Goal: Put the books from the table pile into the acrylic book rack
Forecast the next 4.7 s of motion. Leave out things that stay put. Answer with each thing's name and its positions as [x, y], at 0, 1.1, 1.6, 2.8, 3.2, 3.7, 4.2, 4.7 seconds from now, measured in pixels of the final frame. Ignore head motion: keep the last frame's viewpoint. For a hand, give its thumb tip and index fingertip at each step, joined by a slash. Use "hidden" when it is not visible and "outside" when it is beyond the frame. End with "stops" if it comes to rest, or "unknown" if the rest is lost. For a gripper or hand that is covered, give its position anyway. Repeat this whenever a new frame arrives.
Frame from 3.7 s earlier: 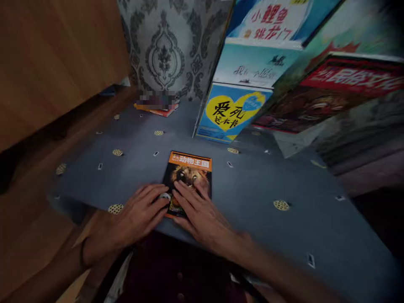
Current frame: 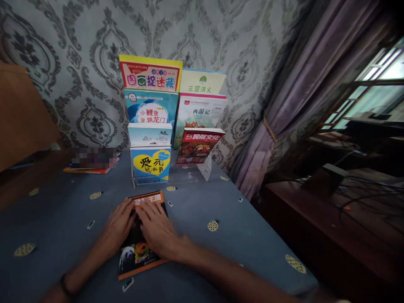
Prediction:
orange lion-cover animal book: [143, 231] [146, 226] [144, 227] [185, 203] [220, 145] [214, 137] [207, 142] [199, 146]
left hand: [133, 214]/[136, 203] [142, 233]/[143, 213] [127, 219]/[122, 205] [161, 205]/[159, 204] [186, 150]/[185, 152] [186, 140]/[188, 140] [184, 143]/[186, 139] [180, 151]/[179, 139]
right hand: [143, 226]/[136, 209] [152, 225]/[154, 206] [153, 235]/[156, 214] [203, 209]/[193, 201] [227, 152]/[218, 143] [221, 141]/[216, 131] [215, 145]/[211, 136] [211, 148]/[211, 141]

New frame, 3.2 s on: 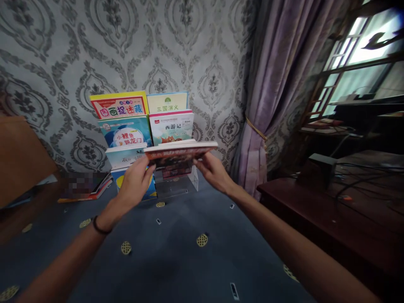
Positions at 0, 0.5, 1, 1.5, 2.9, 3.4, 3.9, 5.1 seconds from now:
left hand: [153, 166]/[155, 168] [158, 156]/[161, 156] [160, 158]/[163, 154] [159, 166]/[158, 155] [163, 168]/[160, 159] [163, 170]/[159, 158] [166, 174]/[159, 157] [95, 199]/[96, 194]
right hand: [193, 161]/[186, 155] [192, 151]/[188, 143] [192, 155]/[188, 147] [190, 159]/[190, 152] [190, 159]/[187, 158] [190, 160]/[188, 159] [189, 160]/[188, 160] [94, 259]/[109, 270]

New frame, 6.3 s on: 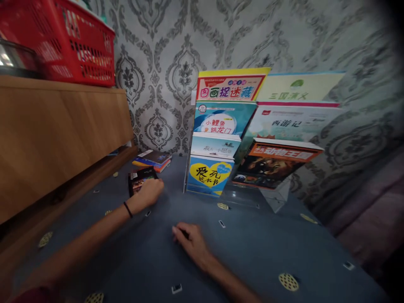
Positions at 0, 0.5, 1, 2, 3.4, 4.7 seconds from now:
red and black landmarks book: [143, 180] [155, 219] [163, 225] [151, 222] [154, 218] [160, 221]
left hand: [162, 190]/[162, 187] [141, 198]/[141, 194] [142, 204]/[148, 202] [141, 202]/[150, 201] [137, 200]/[147, 199] [142, 205]/[150, 201]
right hand: [172, 226]/[176, 242] [181, 220]/[176, 221] [178, 227]/[174, 221] [133, 243]/[127, 233] [134, 231]/[131, 221] [157, 222]/[162, 205]

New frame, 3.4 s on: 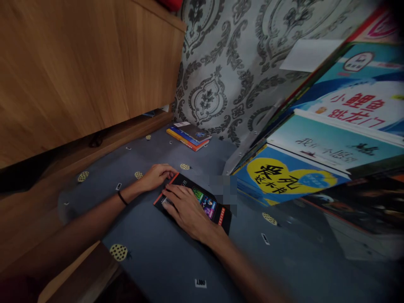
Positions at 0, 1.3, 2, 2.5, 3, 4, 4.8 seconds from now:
left hand: [168, 172]/[178, 174] [173, 179]/[182, 177] [204, 205]/[210, 197] [204, 200]/[223, 201] [209, 211]/[232, 217] [208, 245]/[226, 253] [229, 232]/[220, 232]
right hand: [162, 204]/[159, 191] [187, 204]/[194, 187] [214, 218]/[212, 202] [234, 223]/[223, 206] [244, 221]/[232, 204] [241, 223]/[230, 208] [228, 227]/[220, 209]

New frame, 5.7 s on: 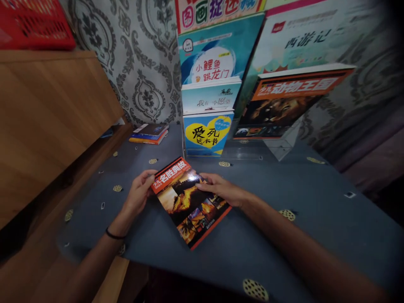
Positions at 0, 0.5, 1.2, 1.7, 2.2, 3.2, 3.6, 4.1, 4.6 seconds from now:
left hand: [158, 174]/[158, 172] [157, 198]/[162, 190] [156, 200]/[164, 193] [158, 199]/[163, 192] [188, 182]/[190, 171] [217, 227]/[224, 215] [171, 202]/[167, 187] stops
right hand: [194, 184]/[188, 183] [174, 192]/[171, 187] [157, 200]/[156, 184] [176, 184]/[175, 172] [206, 180]/[198, 175] [209, 184]/[200, 182] [197, 205]/[192, 188] [185, 235]/[176, 207] [191, 245]/[185, 210]

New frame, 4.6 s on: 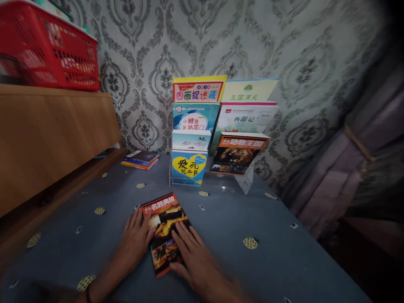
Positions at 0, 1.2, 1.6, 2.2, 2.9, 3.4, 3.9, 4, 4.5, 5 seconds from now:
red and black landmarks book: [167, 231] [189, 219] [229, 172] [257, 152] [254, 152] [252, 152] [247, 151] [247, 151] [245, 152] [240, 153]
left hand: [151, 227]/[150, 212] [180, 204]/[176, 190] [213, 172]/[213, 167] [231, 148]/[235, 148] [234, 147]/[234, 146] [231, 150]/[234, 149] [228, 145]/[230, 144] [230, 143]/[235, 132] [235, 142]/[244, 130] [222, 146]/[237, 132]
right hand: [167, 271]/[165, 234] [207, 208]/[202, 192] [251, 177]/[245, 166] unknown

